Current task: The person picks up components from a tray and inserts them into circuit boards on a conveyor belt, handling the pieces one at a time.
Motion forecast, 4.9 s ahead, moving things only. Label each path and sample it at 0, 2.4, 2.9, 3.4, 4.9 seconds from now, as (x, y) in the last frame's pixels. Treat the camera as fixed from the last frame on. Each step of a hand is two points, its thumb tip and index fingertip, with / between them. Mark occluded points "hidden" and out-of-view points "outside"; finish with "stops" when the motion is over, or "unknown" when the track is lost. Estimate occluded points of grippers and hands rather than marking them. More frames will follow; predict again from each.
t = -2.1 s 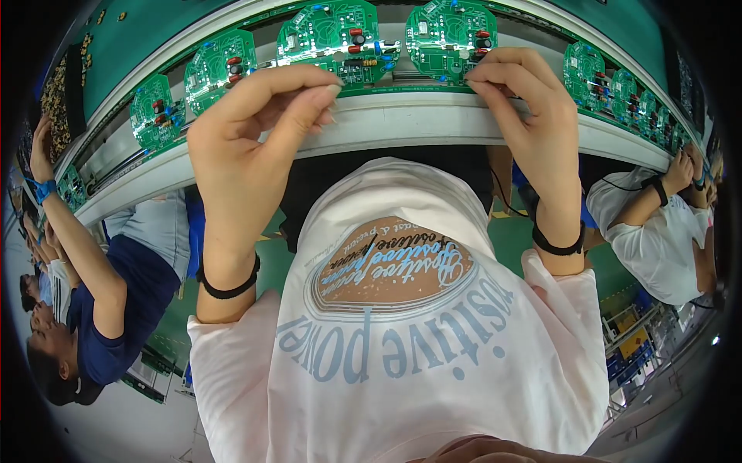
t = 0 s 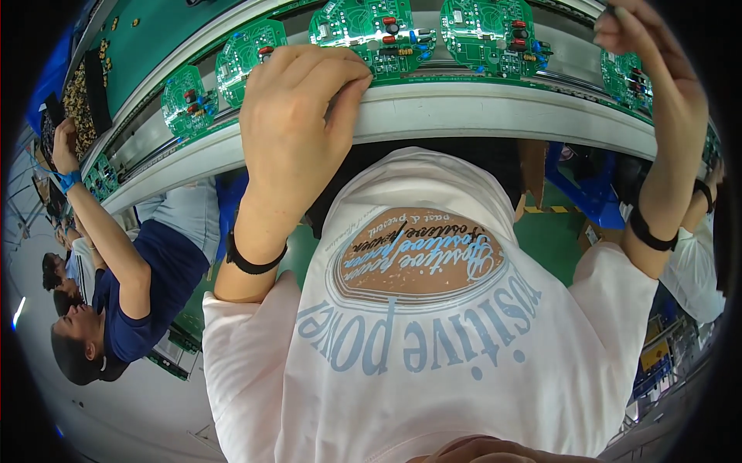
small black capacitor: (610, 10) (541, 46) (545, 51) (554, 49) (559, 45)
small black capacitor: hidden hidden outside (423, 20) (454, 22)
left hand: (356, 80)/(358, 75) outside (399, 1)/outside (396, 12)/(410, 7) (438, 22)/(432, 12)
right hand: (621, 10)/(607, 3) (553, 50)/(554, 39) (560, 60)/(560, 47) (564, 62)/(568, 48) (578, 64)/(579, 53)

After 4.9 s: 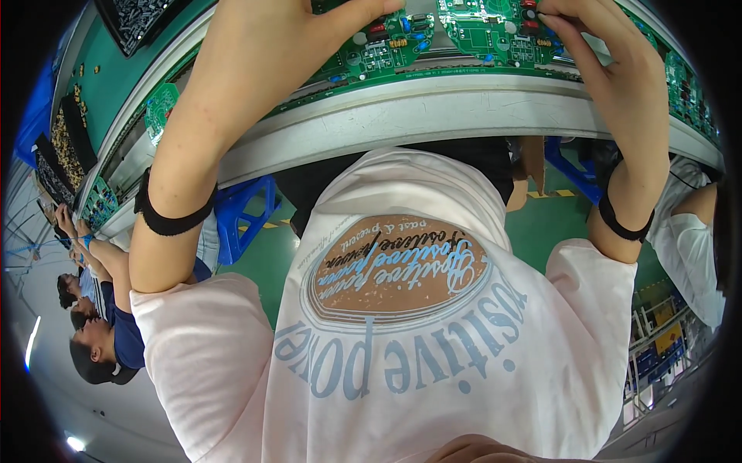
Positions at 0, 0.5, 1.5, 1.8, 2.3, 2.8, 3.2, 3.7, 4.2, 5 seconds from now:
small black capacitor: hidden hidden hidden hidden hidden outside outside (182, 48) (216, 54) (241, 34)
right hand: (561, 33)/(560, 20) (561, 30)/(562, 21) (594, 33)/(594, 21) (626, 61)/(626, 50) unknown

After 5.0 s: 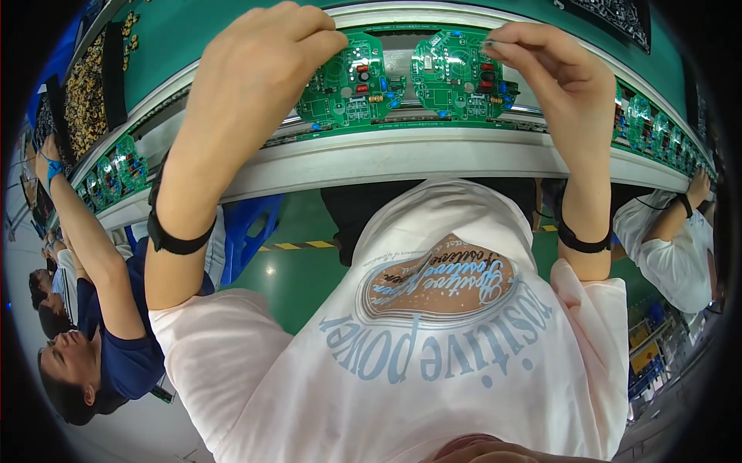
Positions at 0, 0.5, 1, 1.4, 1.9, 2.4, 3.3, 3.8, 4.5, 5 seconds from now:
small black capacitor: (487, 44) (468, 39) (472, 40) (478, 44) hidden hidden hidden hidden hidden hidden
small black capacitor: hidden hidden hidden hidden (352, 3) (360, 108) (354, 112) (356, 113) (363, 110) (372, 115)
small black capacitor: hidden hidden hidden hidden hidden hidden (530, 74) (528, 76) (537, 84) (504, 103)
left hand: (318, 49)/(336, 34) outside outside outside (333, 2)/(349, 2) (347, 109)/(344, 102) (341, 116)/(340, 108) (344, 118)/(346, 109) (352, 115)/(351, 106) (362, 121)/(361, 113)
right hand: (509, 49)/(498, 31) (487, 45)/(481, 32) (488, 44)/(484, 31) (496, 46)/(479, 25) outside outside (545, 88)/(532, 65) (545, 88)/(531, 67) (553, 96)/(541, 73) (521, 104)/(514, 86)

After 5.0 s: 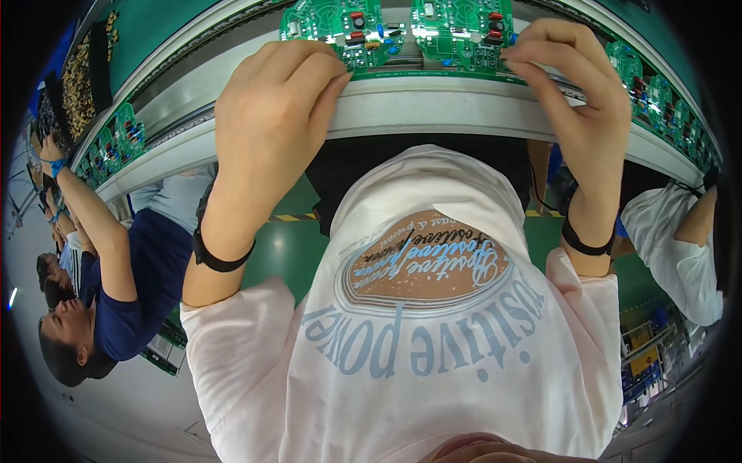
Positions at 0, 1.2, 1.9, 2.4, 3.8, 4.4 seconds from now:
small black capacitor: hidden hidden hidden outside (387, 12) (383, 16)
small black capacitor: hidden hidden hidden (574, 41) (540, 42) (550, 40)
right hand: (525, 64)/(515, 41) (570, 59)/(551, 35) unknown

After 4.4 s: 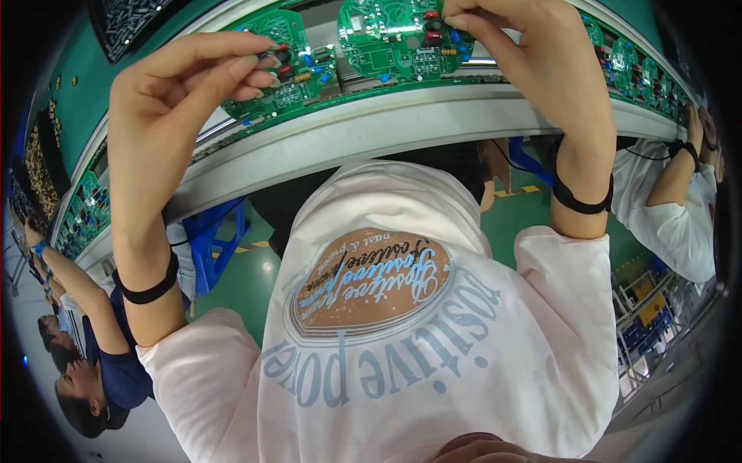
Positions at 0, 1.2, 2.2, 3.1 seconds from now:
small black capacitor: (264, 56) (302, 37) hidden (325, 23)
small black capacitor: (442, 17) (444, 24) (455, 21) (463, 14)
left hand: (239, 66)/(261, 40) (283, 42)/(289, 31) (295, 39)/(295, 33) (319, 24)/(326, 14)
right hand: (458, 20)/(459, 9) (469, 30)/(471, 18) (480, 30)/(484, 19) (489, 23)/(488, 13)

